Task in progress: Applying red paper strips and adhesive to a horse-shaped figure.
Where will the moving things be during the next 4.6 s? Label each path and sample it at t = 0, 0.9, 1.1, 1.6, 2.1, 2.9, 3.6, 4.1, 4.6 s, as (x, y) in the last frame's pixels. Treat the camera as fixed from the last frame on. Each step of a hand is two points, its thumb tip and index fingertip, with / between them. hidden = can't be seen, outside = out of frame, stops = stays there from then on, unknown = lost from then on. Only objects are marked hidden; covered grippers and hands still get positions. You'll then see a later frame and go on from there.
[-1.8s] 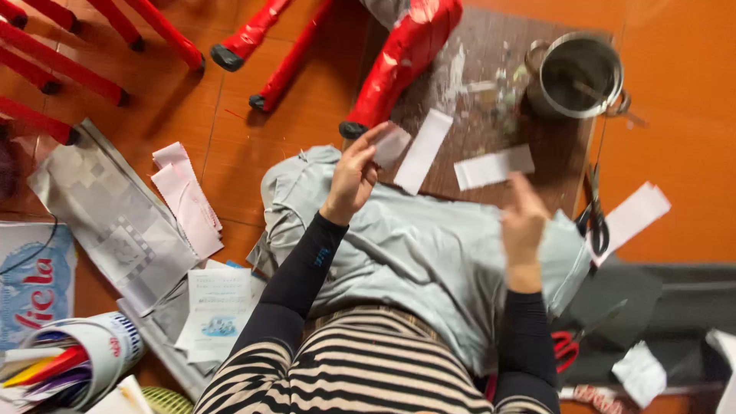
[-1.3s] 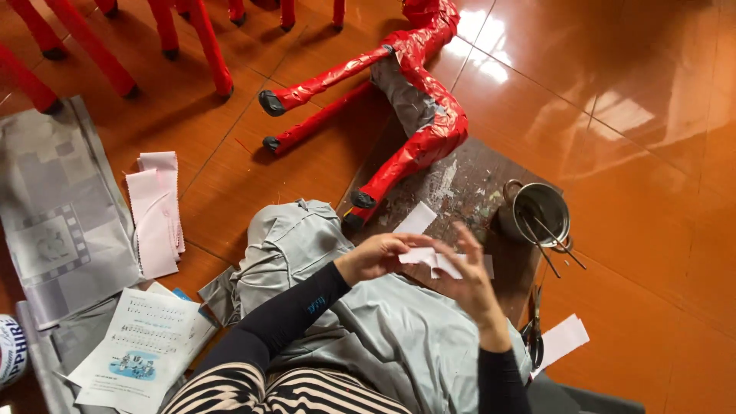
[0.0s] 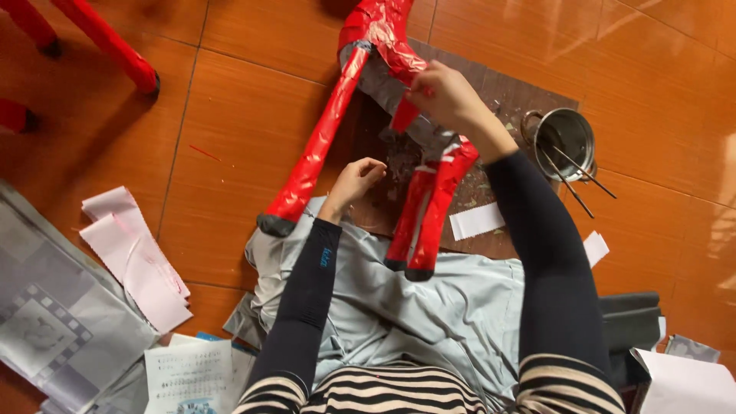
red paper strip with white back: (405, 113) (376, 64) (375, 64) (377, 63) (379, 64) (373, 65) (375, 67) stops
right hand: (410, 98)/(413, 92) (374, 50)/(379, 36) (380, 48)/(374, 42) (376, 64)/(384, 59) (404, 77)/(390, 66) (372, 65)/(373, 52) (362, 71)/(368, 44) (389, 59)/(388, 44) (381, 81)/(385, 47)

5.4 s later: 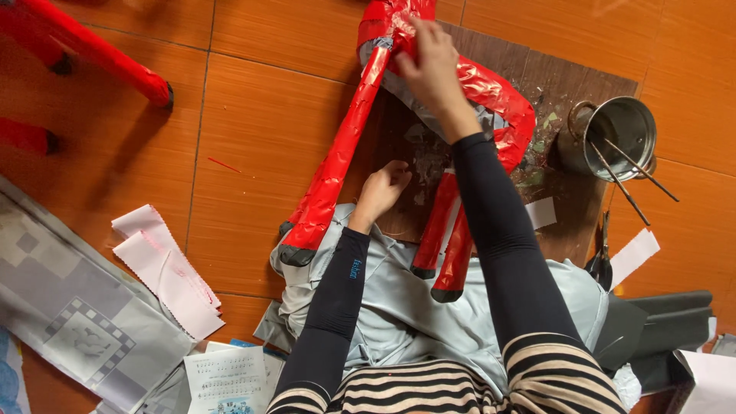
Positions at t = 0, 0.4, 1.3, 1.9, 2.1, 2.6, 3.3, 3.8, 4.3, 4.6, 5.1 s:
red paper horse figure: (443, 90) (443, 90) (499, 184) (626, 212) stops
red paper strip with white back: hidden hidden (450, 231) (450, 231) (450, 231) (452, 229) (692, 314) (609, 268) (612, 257) stops
red paper strip with white back: (539, 213) (539, 213) (539, 213) (539, 213) (539, 213) (539, 213) (539, 213) (512, 249) (452, 245) (468, 234) (470, 232)
thin glue brush: (620, 183) (620, 183) (620, 183) (620, 183) (620, 183) (620, 183) (620, 183) (620, 183) (613, 177) (579, 180) (579, 166)
left hand: (408, 175)/(404, 165) (403, 175)/(400, 166) (399, 280)/(394, 268) (422, 257)/(424, 253) (407, 244)/(410, 239) (402, 234)/(399, 225) (434, 238)/(432, 228) (454, 237)/(455, 227) (416, 231)/(419, 219) (437, 226)/(436, 202) (441, 222)/(440, 203)
right hand: (402, 64)/(417, 18) (409, 77)/(418, 39) (401, 237)/(397, 209) (450, 242)/(466, 236) (457, 236)/(462, 235) (429, 265)/(434, 251) (685, 333)/(691, 331) (597, 268)/(592, 266) (605, 201)/(605, 197) (558, 200)/(555, 207) (561, 194)/(544, 192)

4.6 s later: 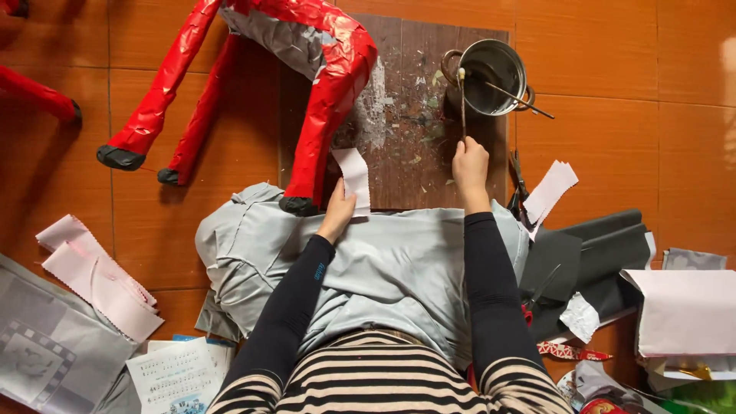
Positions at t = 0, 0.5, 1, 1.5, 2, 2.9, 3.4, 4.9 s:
red paper strip with white back: (353, 181) (358, 179) (361, 179) (359, 176) (358, 170) (360, 185) (359, 187) (372, 191)
thin glue brush: (463, 109) (462, 97) (374, 180) (372, 184) (385, 224) (381, 189) (386, 200) (549, 135)
left hand: (356, 193)/(352, 173) (360, 190)/(358, 173) (362, 197)/(366, 187) (363, 195)/(367, 192) (352, 182)/(363, 182) (353, 195)/(357, 196) (354, 196)/(352, 199) (356, 190)/(369, 194)
right hand: (460, 138)/(464, 147) (468, 133)/(451, 137) (402, 205)/(396, 192) (403, 214)/(394, 198) (418, 253)/(410, 243) (407, 218)/(394, 198) (399, 214)/(387, 195) (432, 183)/(419, 174)

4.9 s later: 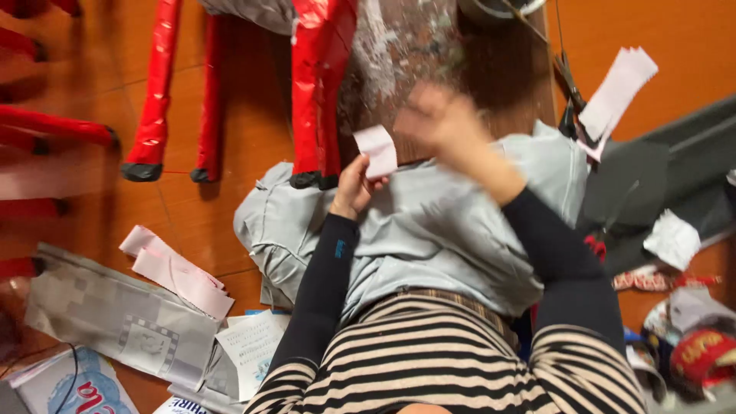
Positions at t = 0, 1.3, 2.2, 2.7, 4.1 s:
red paper horse figure: (293, 29) outside outside outside outside
red paper strip with white back: (376, 152) (373, 200) outside outside outside
left hand: (363, 154)/(378, 155) (311, 79)/(281, 53) (360, 57)/(344, 5) (350, 30)/outside (347, 44)/outside
right hand: (421, 129)/(403, 123) (385, 195)/(378, 186) outside outside outside

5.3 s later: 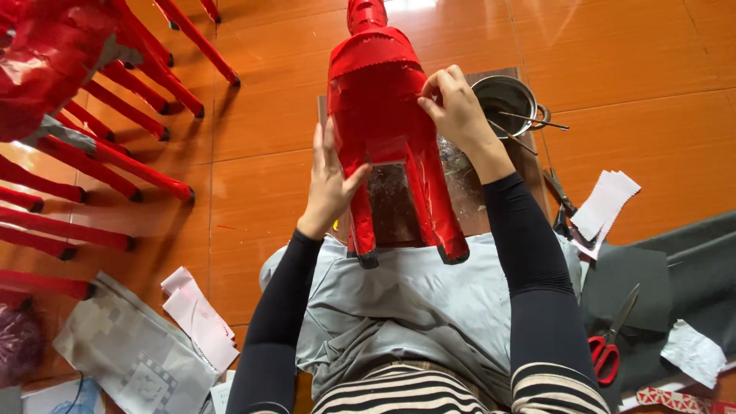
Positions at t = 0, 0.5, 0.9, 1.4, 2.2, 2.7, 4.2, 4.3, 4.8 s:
red paper horse figure: (379, 101) (372, 94) (368, 98) (383, 102) (391, 81) (360, 60) (308, 80) (295, 80) (287, 97)
red paper strip with white back: (377, 80) (375, 76) (374, 74) (383, 74) (379, 89) (348, 67) (348, 83) (346, 83) (356, 86)
left hand: (369, 166)/(329, 119) (358, 193)/(323, 158) (355, 189)/(324, 155) (361, 193)/(350, 163) (358, 210)/(361, 195) (336, 178)/(345, 169) (341, 202)/(342, 184) (342, 204)/(340, 183) (350, 204)/(349, 183)
right hand: (421, 97)/(429, 91) (427, 103)/(432, 104) (526, 167)/(525, 151) (378, 176)/(372, 158) (381, 143)/(382, 139) (360, 116)/(358, 104) (427, 139)/(428, 125) (435, 121)/(437, 107) (450, 100)/(442, 80)

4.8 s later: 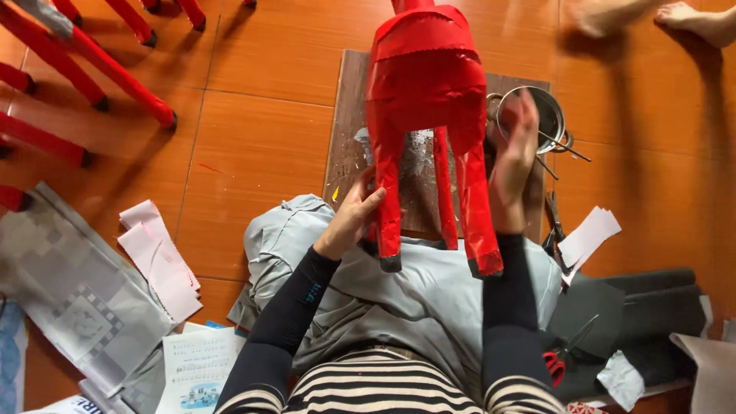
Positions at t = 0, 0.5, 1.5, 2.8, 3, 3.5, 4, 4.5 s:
red paper horse figure: (425, 80) (448, 89) (397, 107) (424, 115) stops
red paper strip with white back: (425, 64) (462, 69) hidden hidden hidden hidden hidden hidden
left hand: (383, 191)/(381, 164) (392, 221)/(382, 203) (336, 176)/(327, 171) (303, 361)/(305, 353) (289, 353)/(296, 348) (295, 351)/(300, 350) (314, 345)/(293, 319) (343, 297)/(334, 274)
right hand: (531, 117)/(522, 91) (400, 238)/(401, 213) (427, 177)/(435, 167) (351, 212)/(347, 196) (295, 335)/(283, 333) (307, 324)/(302, 322) (459, 287)/(457, 290) (620, 305)/(629, 303)

